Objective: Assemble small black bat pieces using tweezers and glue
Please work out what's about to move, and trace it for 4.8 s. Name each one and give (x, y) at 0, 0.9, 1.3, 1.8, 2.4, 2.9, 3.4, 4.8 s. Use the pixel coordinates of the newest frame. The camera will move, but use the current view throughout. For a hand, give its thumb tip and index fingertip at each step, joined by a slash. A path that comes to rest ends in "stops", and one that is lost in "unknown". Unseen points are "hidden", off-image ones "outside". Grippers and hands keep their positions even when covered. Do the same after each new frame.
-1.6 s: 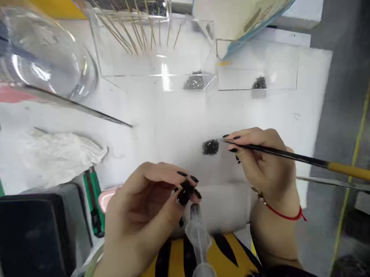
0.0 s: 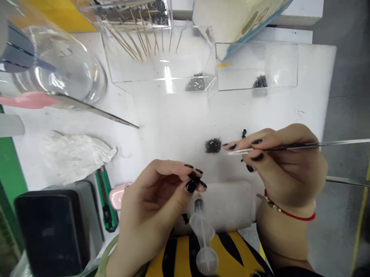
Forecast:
tweezers with yellow end: (306, 145) (296, 159) (294, 164) (297, 161) (303, 159) (304, 155) (298, 151) (360, 190)
small black bat piece: (194, 178) (196, 175) (197, 175) (196, 177) (197, 178) (197, 178) (196, 179) (190, 172)
left hand: (193, 177)/(191, 174) (192, 172)/(192, 170) (194, 174)/(194, 170) (195, 173)/(192, 174) (192, 176)/(194, 175) (193, 178)/(194, 177) (193, 177)/(194, 176) (192, 173)/(185, 164)
right hand: (241, 150)/(252, 148) (219, 180)/(240, 178) (219, 178)/(233, 179) (224, 175)/(238, 175) (224, 175)/(237, 177) (219, 176)/(237, 177) (227, 172)/(238, 173) (285, 168)/(266, 168)

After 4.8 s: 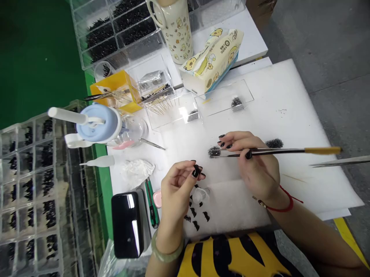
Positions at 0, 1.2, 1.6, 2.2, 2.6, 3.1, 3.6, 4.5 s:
tweezers with yellow end: (277, 152) (249, 125) (248, 127) (272, 132) (259, 138) (260, 149) (260, 151) (243, 141)
small black bat piece: hidden hidden hidden (202, 176) (194, 167) (191, 168) (192, 169) (201, 169)
left hand: (198, 169)/(194, 165) (182, 183)/(188, 186) (183, 185)/(188, 190) (202, 179)/(204, 160) (196, 167)/(195, 161) (186, 172)/(191, 166) (194, 171)/(190, 163) (204, 172)/(202, 163)
right hand: (242, 151)/(229, 152) (241, 130)/(244, 123) (242, 130)/(246, 125) (252, 131)/(234, 133) (227, 142)/(225, 141) (229, 145)/(225, 147) (227, 149)/(223, 151) (214, 160)/(217, 158)

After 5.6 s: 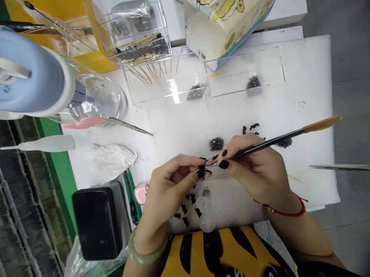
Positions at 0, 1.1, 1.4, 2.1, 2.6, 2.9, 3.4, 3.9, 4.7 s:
right hand: (216, 163)/(224, 160) (218, 166)/(227, 164) (217, 167)/(228, 162) (215, 170)/(227, 162) (214, 172)/(228, 166) (214, 167)/(227, 164) (214, 171)/(226, 164) (213, 172)/(227, 165) (216, 163)/(227, 161)

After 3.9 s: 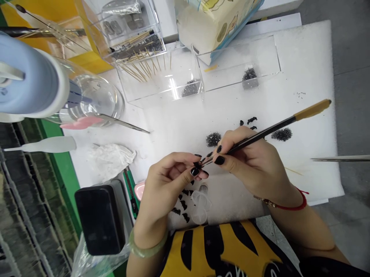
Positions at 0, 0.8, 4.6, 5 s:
tweezers with yellow end: (267, 132) (262, 132) (336, 146) (264, 148)
small black bat piece: (197, 165) (197, 164) (206, 166) (202, 163)
left hand: (199, 167)/(199, 160) (197, 166)/(198, 158) (207, 166)/(197, 165) (204, 163)/(197, 156)
right hand: (208, 166)/(221, 158) (211, 157)/(221, 155) (267, 148)/(276, 147) (220, 155)/(222, 154)

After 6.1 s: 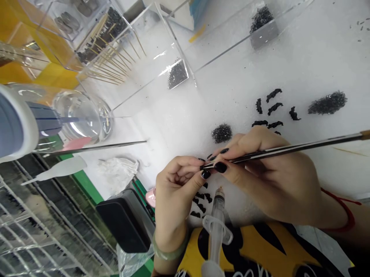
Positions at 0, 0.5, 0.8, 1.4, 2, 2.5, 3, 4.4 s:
tweezers with yellow end: (290, 149) (293, 146) (294, 148) (293, 153) (293, 171) (292, 157) (291, 155) (299, 126)
left hand: (209, 167)/(200, 163) (211, 167)/(201, 165) (211, 168)/(201, 166) (209, 167)/(202, 164) (209, 169)/(202, 165) (209, 168)/(202, 165) (209, 167)/(203, 163) (213, 171)/(209, 169)
right hand: (220, 164)/(228, 166) (222, 162)/(228, 167) (222, 162)/(233, 168) (220, 165)/(232, 170) (224, 173)/(234, 183) (223, 167)/(230, 169) (222, 167)/(232, 171) (225, 159)/(238, 161)

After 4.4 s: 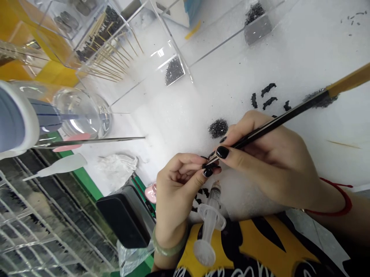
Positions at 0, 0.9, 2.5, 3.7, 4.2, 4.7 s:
tweezers with yellow end: (289, 115) (282, 114) (261, 98) hidden hidden (324, 85)
small black bat piece: (207, 167) (208, 164) (196, 146) hidden hidden hidden
left hand: (210, 164)/(205, 162) (212, 164)/(205, 161) (197, 151)/(198, 142) unknown
right hand: (221, 151)/(232, 152) (222, 145)/(234, 146) (220, 116)/(218, 107) unknown

